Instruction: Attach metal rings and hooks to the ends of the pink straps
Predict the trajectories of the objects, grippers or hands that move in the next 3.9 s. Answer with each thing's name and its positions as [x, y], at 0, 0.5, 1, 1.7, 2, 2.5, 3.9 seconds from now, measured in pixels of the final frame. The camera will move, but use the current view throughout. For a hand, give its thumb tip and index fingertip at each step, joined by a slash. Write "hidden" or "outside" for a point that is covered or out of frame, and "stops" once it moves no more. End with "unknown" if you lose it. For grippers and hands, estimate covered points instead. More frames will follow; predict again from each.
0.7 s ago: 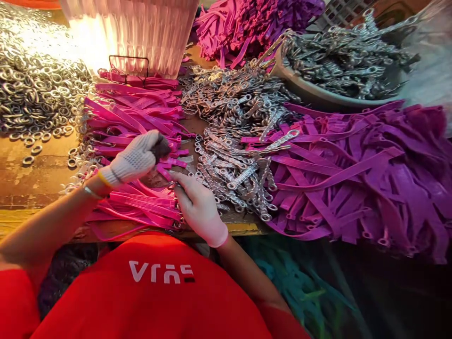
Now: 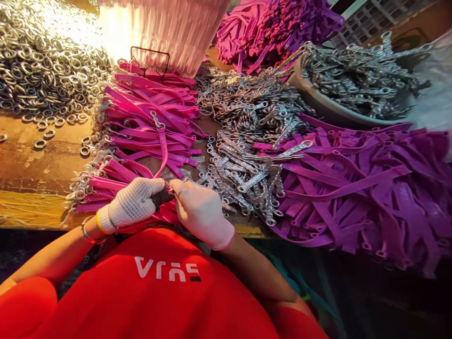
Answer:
pink strap: [165, 153] [163, 149] [142, 155] hidden hidden hidden hidden
silver metal pull tab: [174, 190] [173, 190] [186, 197] hidden hidden hidden hidden
silver metal pull tab: hidden hidden hidden hidden [212, 161] [169, 189] [200, 173]
handful of metal rings: hidden hidden hidden [142, 197] [143, 207] [153, 211] hidden
right hand: [177, 192]/[173, 188] [173, 195]/[170, 182] [179, 201]/[184, 194] [214, 164]/[216, 162] [213, 164]/[211, 159] [172, 194]/[166, 185] [202, 173]/[195, 168]

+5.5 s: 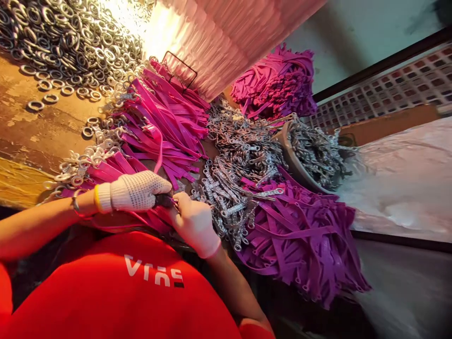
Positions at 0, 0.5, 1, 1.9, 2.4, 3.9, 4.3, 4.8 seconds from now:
pink strap: [160, 155] [144, 177] hidden hidden hidden hidden hidden hidden
pink strap: hidden hidden hidden hidden hidden [146, 105] [146, 169] [141, 169]
silver metal pull tab: [176, 202] [196, 219] hidden hidden hidden hidden hidden hidden
silver metal pull tab: hidden hidden hidden [193, 187] [181, 201] [200, 193] [178, 195] [176, 198]
handful of metal rings: hidden hidden [132, 193] [156, 214] hidden hidden [156, 209] hidden
right hand: [169, 203]/[174, 203] [195, 220]/[196, 211] [223, 211]/[220, 209] [205, 194]/[202, 191] [180, 202]/[172, 202] [203, 198]/[199, 184] [180, 200]/[171, 192] [182, 203]/[176, 191]

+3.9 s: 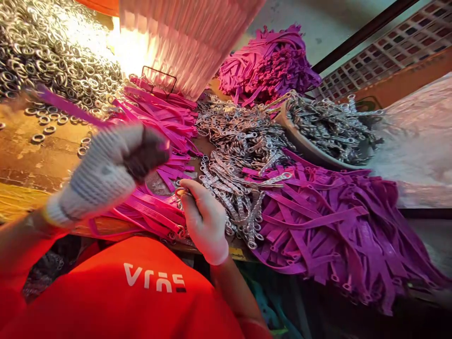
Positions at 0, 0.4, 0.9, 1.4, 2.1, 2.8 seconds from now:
pink strap: [99, 122] [128, 177] [129, 178] stops
silver metal pull tab: [181, 191] [163, 197] [166, 200] [166, 208] [167, 206] [164, 200]
left hand: [162, 163]/[157, 166] [159, 190]/[149, 203] [154, 208]/[157, 210] [154, 207]/[154, 213] [157, 204]/[154, 211] [160, 211]/[159, 212]
right hand: [184, 195]/[178, 183] [166, 201]/[159, 195] [172, 204]/[166, 194] [166, 210]/[167, 205] [159, 209]/[159, 197] [167, 200]/[161, 194]

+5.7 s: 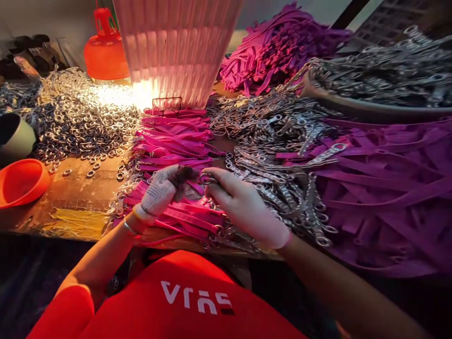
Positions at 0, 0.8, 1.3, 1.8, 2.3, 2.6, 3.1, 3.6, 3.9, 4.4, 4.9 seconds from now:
silver metal pull tab: [206, 179] hidden hidden [204, 199] [196, 198] [191, 205] [204, 197] [195, 221] [221, 209] [269, 188] [273, 182]
handful of metal rings: hidden hidden hidden hidden [176, 195] [176, 205] [177, 223] [178, 241] [179, 247] hidden hidden
left hand: [194, 171]/[198, 175] [186, 227]/[178, 231] outside [108, 165]/[110, 153] [176, 191]/[173, 171] [182, 196]/[178, 178] [192, 201]/[188, 186] [190, 219]/[188, 208] [192, 219]/[189, 217] [219, 173]/[221, 175] [223, 176]/[220, 173]

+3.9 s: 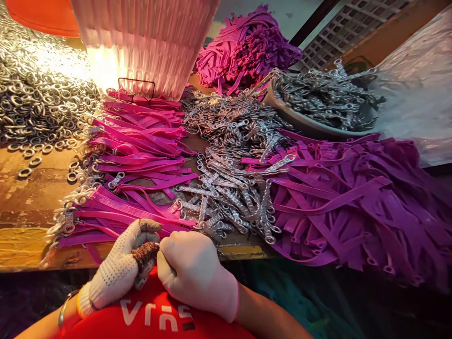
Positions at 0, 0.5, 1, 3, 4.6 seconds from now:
pink strap: hidden hidden [151, 172] [141, 192] [137, 210]
silver metal pull tab: [190, 225] [237, 201] [239, 192] [173, 214] hidden
left hand: [159, 238]/[156, 231] [189, 179]/[191, 179] [192, 178]/[190, 174] [164, 219]/[164, 225] [146, 190]/[151, 190]
right hand: [162, 251]/[168, 261] [234, 200]/[222, 193] [242, 195]/[233, 187] [175, 218]/[170, 202] [206, 174]/[199, 173]

